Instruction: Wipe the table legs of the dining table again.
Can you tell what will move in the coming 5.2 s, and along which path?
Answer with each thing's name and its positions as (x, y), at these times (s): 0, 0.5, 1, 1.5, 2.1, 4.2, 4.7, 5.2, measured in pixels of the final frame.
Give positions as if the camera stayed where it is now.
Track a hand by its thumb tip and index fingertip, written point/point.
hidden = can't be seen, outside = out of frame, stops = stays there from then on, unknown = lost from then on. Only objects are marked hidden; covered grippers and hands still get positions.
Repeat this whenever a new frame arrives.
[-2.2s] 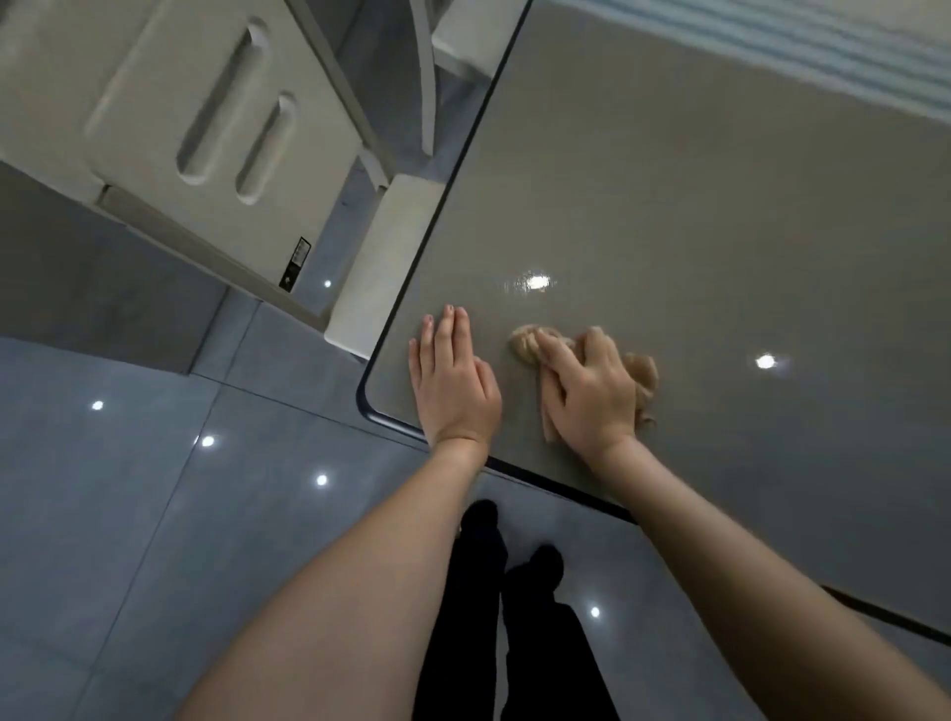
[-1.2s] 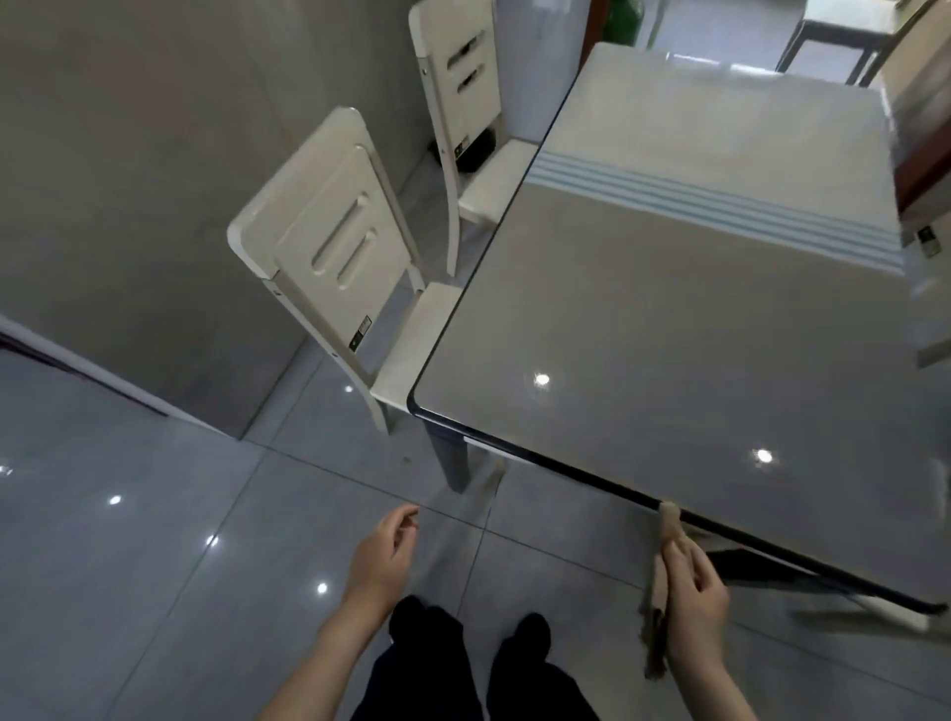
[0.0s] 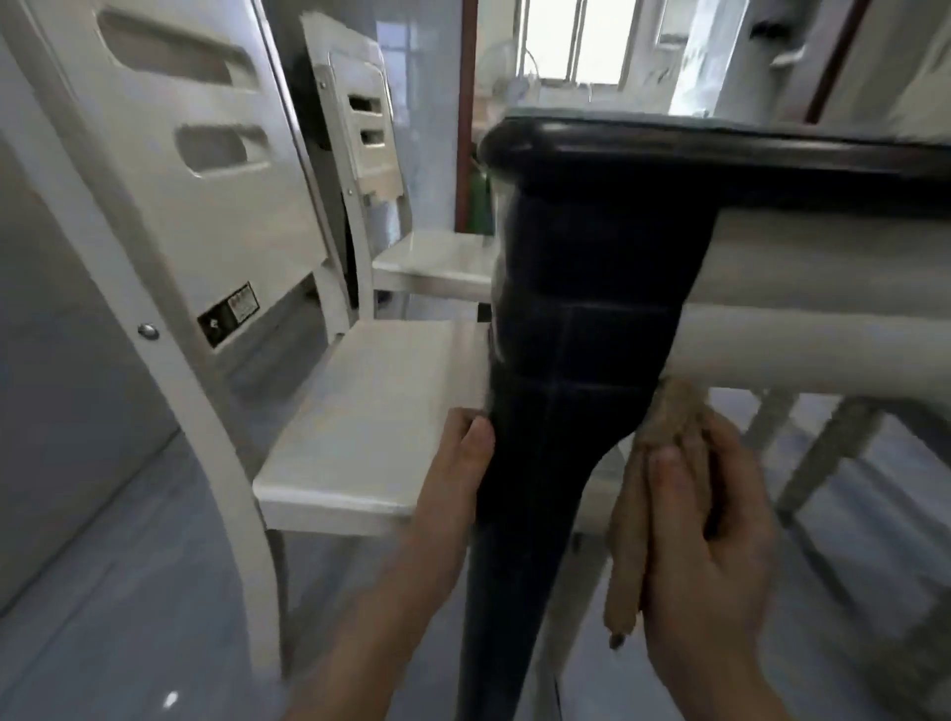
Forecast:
tan cleaning cloth: (642, 491) (705, 399) (648, 377) (566, 451) (533, 496) hidden hidden outside
left hand: (492, 417)/(509, 440) (490, 436)/(521, 437) (482, 394)/(505, 423) (493, 433)/(515, 428) (482, 436)/(523, 429) unknown
right hand: (671, 451)/(687, 405) (722, 374)/(785, 309) (667, 347)/(672, 303) (566, 446)/(572, 408) (542, 477)/(559, 440) unknown

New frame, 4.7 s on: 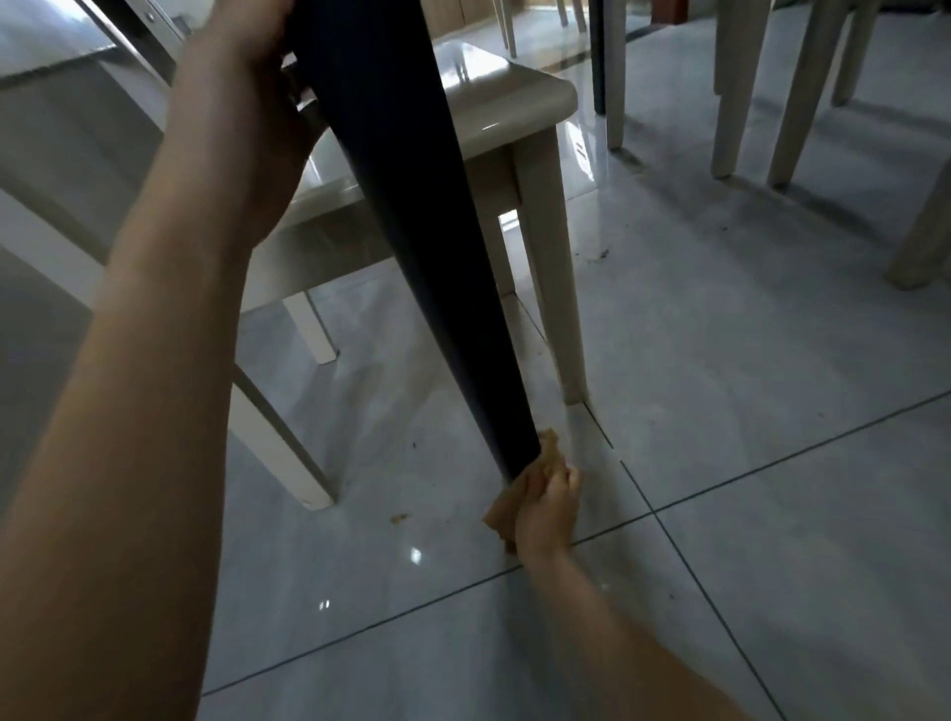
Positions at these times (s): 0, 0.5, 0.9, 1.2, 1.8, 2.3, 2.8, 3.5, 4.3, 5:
tan cleaning cloth: hidden (483, 440) (386, 101) (446, 277) (529, 443) hidden hidden hidden hidden outside

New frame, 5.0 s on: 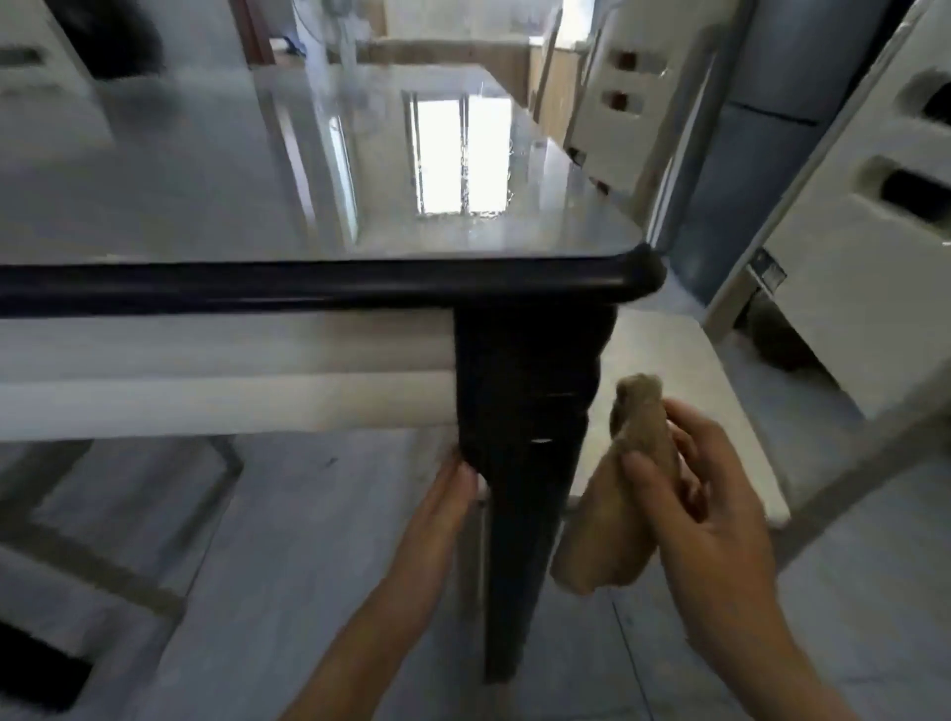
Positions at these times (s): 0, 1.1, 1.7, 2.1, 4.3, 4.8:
tan cleaning cloth: (612, 498) (518, 455) (574, 470) (512, 576) hidden hidden
left hand: (457, 464)/(465, 454) (500, 408)/(514, 409) (497, 407)/(510, 399) (496, 465)/(515, 430) unknown
right hand: (629, 461)/(645, 404) (537, 439)/(553, 386) (603, 439)/(617, 395) (521, 565)/(552, 533) unknown

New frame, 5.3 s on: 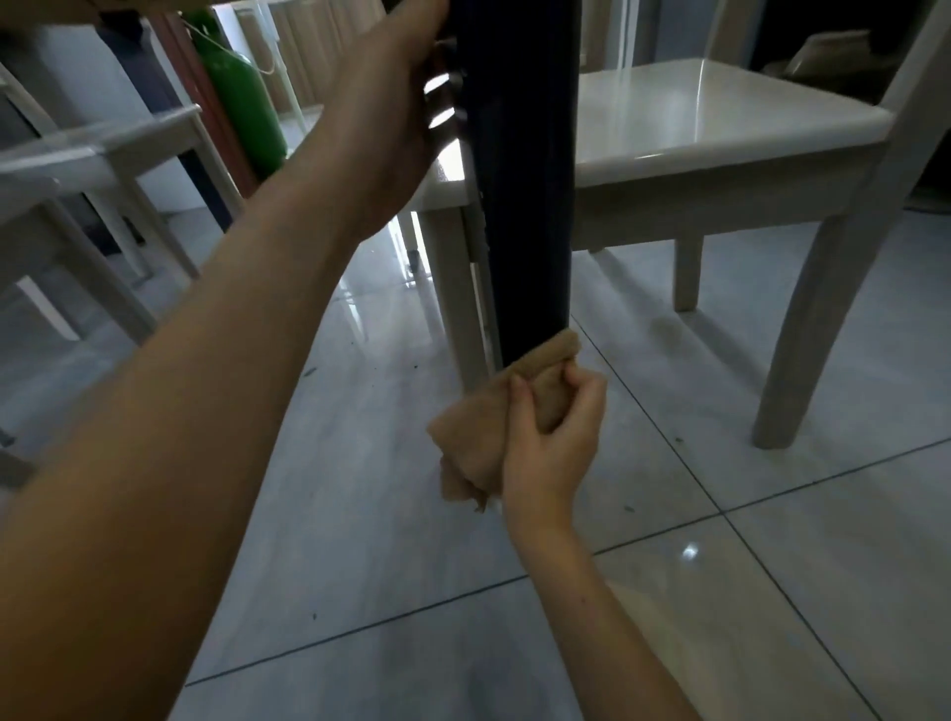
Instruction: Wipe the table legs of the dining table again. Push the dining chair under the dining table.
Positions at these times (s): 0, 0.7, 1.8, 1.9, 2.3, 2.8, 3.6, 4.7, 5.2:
tan cleaning cloth: (484, 427) (527, 359) (564, 107) (569, 229) (590, 375) (623, 605) hidden outside outside
left hand: (461, 26)/(487, 49) outside/(503, 34) outside outside unknown
right hand: (520, 384)/(545, 381) (559, 329)/(589, 307) (559, 112)/(616, 41) (561, 239)/(600, 179) unknown

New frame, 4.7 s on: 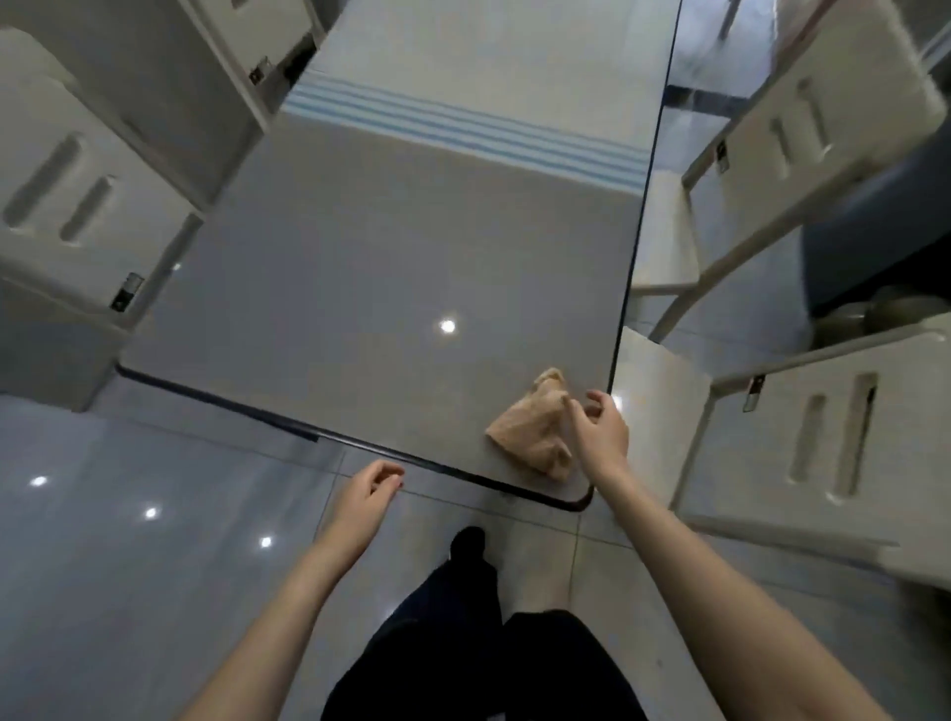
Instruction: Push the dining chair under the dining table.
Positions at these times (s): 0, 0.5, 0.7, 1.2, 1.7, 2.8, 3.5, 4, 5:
white dining chair: (750, 453) (750, 453) (750, 453) (750, 453) (750, 453) (728, 413) (672, 363) (648, 329) (677, 321)
left hand: (400, 478)/(409, 478) (613, 536)/(628, 548) (702, 623)/(720, 640) (814, 583)/(831, 597) outside (902, 450)/(883, 485) (775, 362)/(783, 402) (744, 313)/(740, 350) (791, 278)/(770, 282)
right hand: (572, 400)/(586, 394) (838, 718)/(828, 712) outside outside outside (935, 332)/(940, 340) (798, 247)/(798, 259) (744, 208)/(749, 218) (861, 189)/(839, 194)

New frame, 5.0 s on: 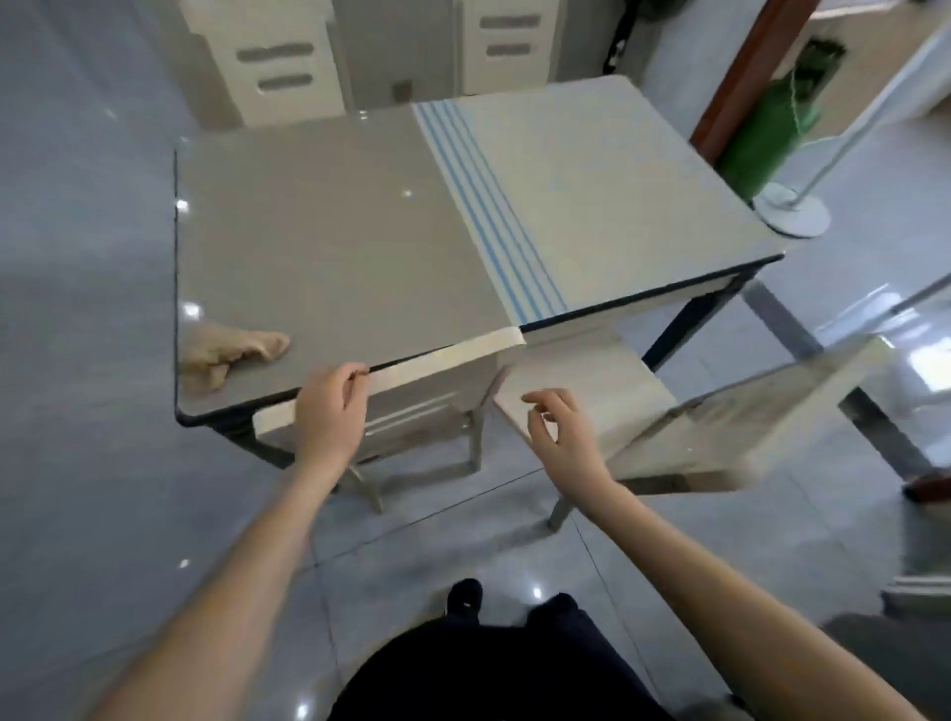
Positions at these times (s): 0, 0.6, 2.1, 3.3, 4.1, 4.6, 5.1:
white dining chair: (684, 431) (684, 431) (627, 376) (627, 335) (602, 349) stops
left hand: (357, 375)/(366, 377) (609, 508)/(611, 509) (685, 330)/(675, 366) (648, 272)/(629, 304) (746, 325)/(751, 325) (695, 456)/(701, 465) (826, 330)/(839, 336)
right hand: (531, 410)/(523, 403) (782, 564)/(770, 550) (782, 305)/(798, 327) (739, 253)/(752, 270) (885, 422)/(868, 412) outside/(937, 540) outside

